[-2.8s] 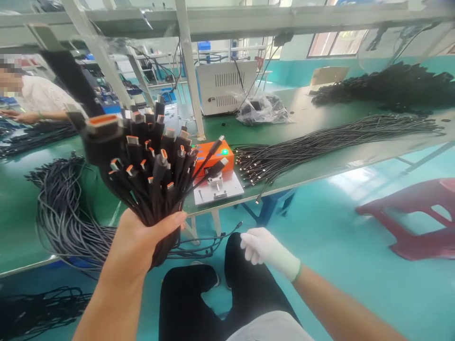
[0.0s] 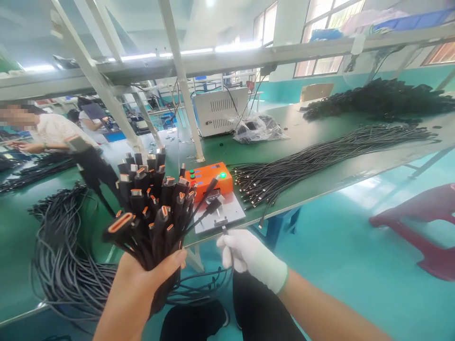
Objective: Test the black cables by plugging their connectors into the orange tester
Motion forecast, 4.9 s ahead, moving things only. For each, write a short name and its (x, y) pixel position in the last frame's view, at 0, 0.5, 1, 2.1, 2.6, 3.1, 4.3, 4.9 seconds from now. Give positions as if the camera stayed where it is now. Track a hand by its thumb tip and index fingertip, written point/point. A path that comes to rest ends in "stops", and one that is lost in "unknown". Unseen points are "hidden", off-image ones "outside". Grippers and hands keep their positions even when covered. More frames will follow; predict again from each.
bundle of black cables: (153, 223) (168, 222) (149, 223) (151, 224) (153, 224) (165, 222) (179, 219) (91, 280)
left hand: (185, 245)/(182, 244) (192, 254)/(187, 244) (184, 256)/(177, 268) (187, 250)/(182, 259) (186, 249)/(182, 257) (190, 259)/(188, 260) (199, 259)/(196, 232) (166, 282)/(161, 274)
right hand: (226, 238)/(221, 250) (189, 247)/(195, 248) (226, 227)/(220, 235) (223, 228)/(217, 236) (224, 234)/(218, 245) (210, 240)/(209, 249) (201, 252)/(206, 246) (229, 232)/(223, 237)

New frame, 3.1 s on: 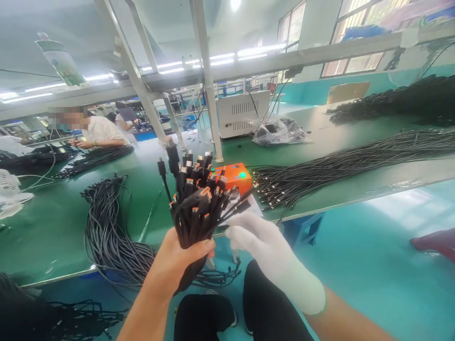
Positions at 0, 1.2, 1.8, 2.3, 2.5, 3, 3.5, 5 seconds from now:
bundle of black cables: (194, 208) (205, 208) (143, 244) (186, 206) (189, 206) (191, 208) (190, 207) (184, 210)
black cable: hidden hidden (241, 261) (244, 253) (244, 254) (241, 249) (240, 248) hidden
left hand: (215, 242)/(212, 243) (222, 244)/(219, 222) (196, 256)/(192, 250) (213, 232)/(208, 232) (217, 232)/(211, 232) (217, 233)/(212, 221) (217, 232)/(209, 214) (212, 239)/(208, 238)
right hand: (232, 229)/(230, 237) (224, 238)/(228, 234) (248, 226)/(241, 230) (243, 226)/(239, 234) (242, 225)/(239, 233) (240, 221)/(236, 229) (239, 220)/(234, 228) (246, 216)/(240, 220)

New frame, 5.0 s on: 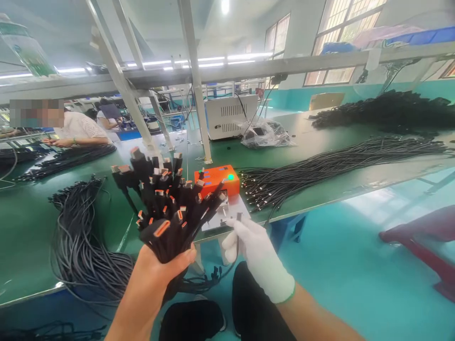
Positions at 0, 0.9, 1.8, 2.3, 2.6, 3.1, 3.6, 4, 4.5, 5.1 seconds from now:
bundle of black cables: (166, 216) (171, 216) (178, 211) (182, 210) (176, 208) (166, 211) (167, 212) (167, 213) (169, 213) (179, 211)
black cable: hidden hidden hidden hidden (201, 260) (235, 263) (233, 264) (232, 261) (231, 259) hidden
left hand: (196, 246)/(192, 245) (202, 241)/(198, 227) (198, 241)/(195, 247) (202, 247)/(201, 241) (196, 241)/(192, 238) (194, 241)/(190, 229) (200, 240)/(190, 231) (197, 240)/(191, 229) (199, 239)/(192, 229) (201, 242)/(195, 238)
right hand: (233, 220)/(227, 224) (226, 227)/(222, 233) (230, 228)/(237, 244) (209, 237)/(210, 245) (205, 236)/(207, 247) (232, 225)/(226, 230) (228, 227)/(224, 236) (228, 226)/(223, 237) (226, 223)/(222, 234) (220, 224)/(210, 223)

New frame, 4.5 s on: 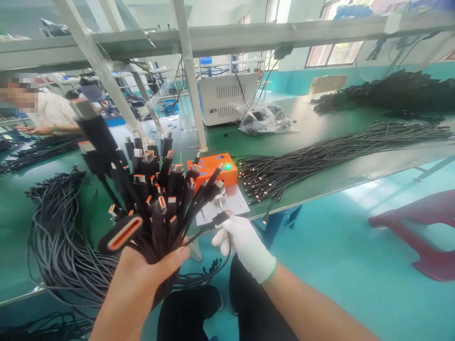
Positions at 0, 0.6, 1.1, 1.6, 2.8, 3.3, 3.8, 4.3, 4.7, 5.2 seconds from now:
bundle of black cables: (153, 213) (166, 209) (163, 208) (161, 209) (166, 206) (165, 208) (162, 210) (163, 207) (173, 206) (160, 215)
black cable: hidden hidden hidden (214, 277) (227, 262) (226, 258) (226, 255) (233, 266) hidden hidden
left hand: (191, 242)/(182, 230) (194, 244)/(187, 238) (195, 247)/(189, 245) (195, 248)/(189, 246) (196, 246)/(189, 240) (195, 245)/(189, 240) (194, 241)/(188, 234) (193, 244)/(186, 241) (198, 246)/(191, 242) (191, 250)/(184, 234)
right hand: (223, 218)/(218, 230) (215, 225)/(203, 223) (232, 235)/(228, 240) (215, 258)/(222, 267) (224, 222)/(219, 230) (223, 217)/(219, 228) (221, 215)/(218, 225) (227, 233)/(223, 242) (219, 235)/(211, 229) (226, 230)/(223, 234)

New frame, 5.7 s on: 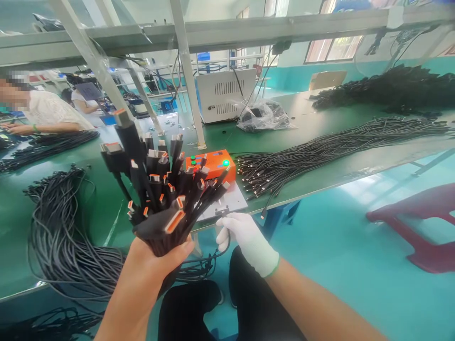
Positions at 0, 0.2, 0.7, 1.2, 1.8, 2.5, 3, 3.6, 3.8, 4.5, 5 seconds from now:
bundle of black cables: (162, 204) (164, 203) (161, 203) (157, 205) (169, 201) (171, 201) (179, 200) (180, 201) (178, 202) (160, 203) (177, 205)
black cable: (226, 249) (226, 248) (224, 246) (234, 262) hidden hidden hidden hidden hidden hidden hidden
black cable: hidden hidden hidden hidden hidden (212, 251) (228, 253) (224, 248) (224, 247) (228, 256) hidden
left hand: (196, 239)/(186, 209) (198, 237)/(187, 205) (197, 236)/(185, 201) (188, 239)/(185, 239) (192, 240)/(187, 236) (198, 235)/(192, 232) (201, 237)/(195, 234) (201, 238)/(194, 235) (201, 238)/(195, 233) (189, 231)/(185, 221) (197, 240)/(191, 229)
right hand: (223, 219)/(219, 225) (221, 217)/(217, 223) (219, 217)/(217, 222) (231, 239)/(232, 249) (219, 224)/(208, 224) (238, 224)/(227, 227) (223, 223)/(221, 231) (220, 217)/(216, 228) (219, 214)/(217, 224) (225, 229)/(225, 241) (225, 210)/(214, 215)

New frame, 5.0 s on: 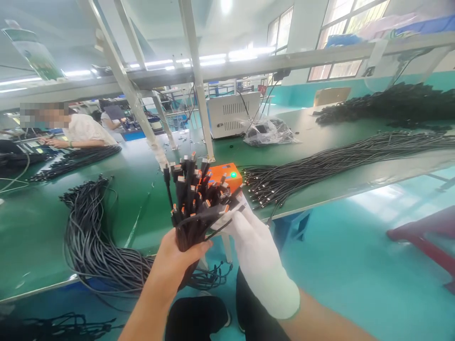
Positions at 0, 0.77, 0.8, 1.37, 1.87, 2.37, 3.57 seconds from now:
bundle of black cables: (193, 208) (179, 207) (179, 207) (178, 206) (178, 208) (180, 209) (177, 212)
black cable: (222, 227) (236, 254) (236, 254) (236, 252) (234, 252) hidden hidden
right hand: (234, 211)/(225, 217) (232, 226)/(232, 235) (232, 226)/(232, 235) (231, 222)/(231, 231) (230, 222)/(230, 231) (241, 245)/(258, 255) (231, 230)/(229, 236)

